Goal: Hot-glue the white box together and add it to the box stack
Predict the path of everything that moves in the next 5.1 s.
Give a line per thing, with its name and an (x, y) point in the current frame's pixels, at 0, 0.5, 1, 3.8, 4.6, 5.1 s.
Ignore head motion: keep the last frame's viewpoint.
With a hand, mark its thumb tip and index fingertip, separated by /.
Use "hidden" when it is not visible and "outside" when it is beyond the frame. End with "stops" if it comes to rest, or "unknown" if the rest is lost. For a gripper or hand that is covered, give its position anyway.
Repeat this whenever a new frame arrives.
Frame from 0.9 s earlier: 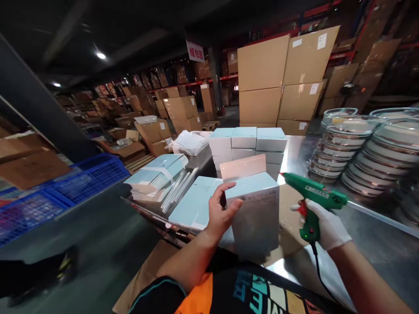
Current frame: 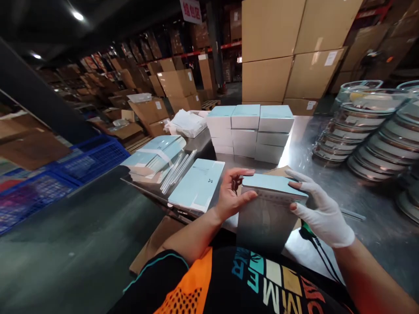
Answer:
white box with light blue top: (268, 214) (273, 211) (220, 142) (264, 202) (260, 198) (264, 202)
green hot glue gun: (306, 230) (306, 230) (306, 230) (288, 204) (311, 194) (303, 197)
left hand: (256, 194)/(250, 176) (270, 211)/(274, 195) (221, 172)/(199, 154) (266, 202)/(258, 188) (248, 188)/(245, 181) (253, 190)/(252, 182)
right hand: (287, 201)/(287, 186) (281, 211)/(275, 193) outside (279, 213)/(284, 214) (310, 192)/(300, 197) (284, 185)/(282, 174)

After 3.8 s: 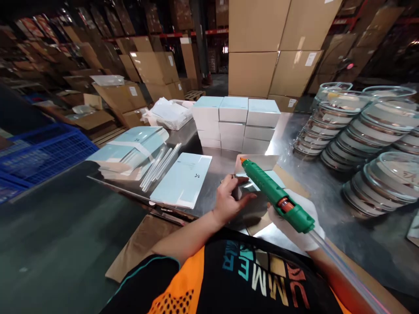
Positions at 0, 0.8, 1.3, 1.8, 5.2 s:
white box with light blue top: (254, 194) (249, 191) (254, 194) (248, 195) (202, 98)
green hot glue gun: (276, 195) (294, 185) (288, 188) stops
left hand: (256, 194)/(248, 181) (239, 181)/(235, 174) (243, 183)/(241, 175) (245, 195)/(245, 186) (186, 90)/(185, 95)
right hand: (267, 204)/(272, 204) (294, 183)/(285, 188) (272, 177)/(270, 166) (264, 196)/(262, 187) (252, 137)/(256, 126)

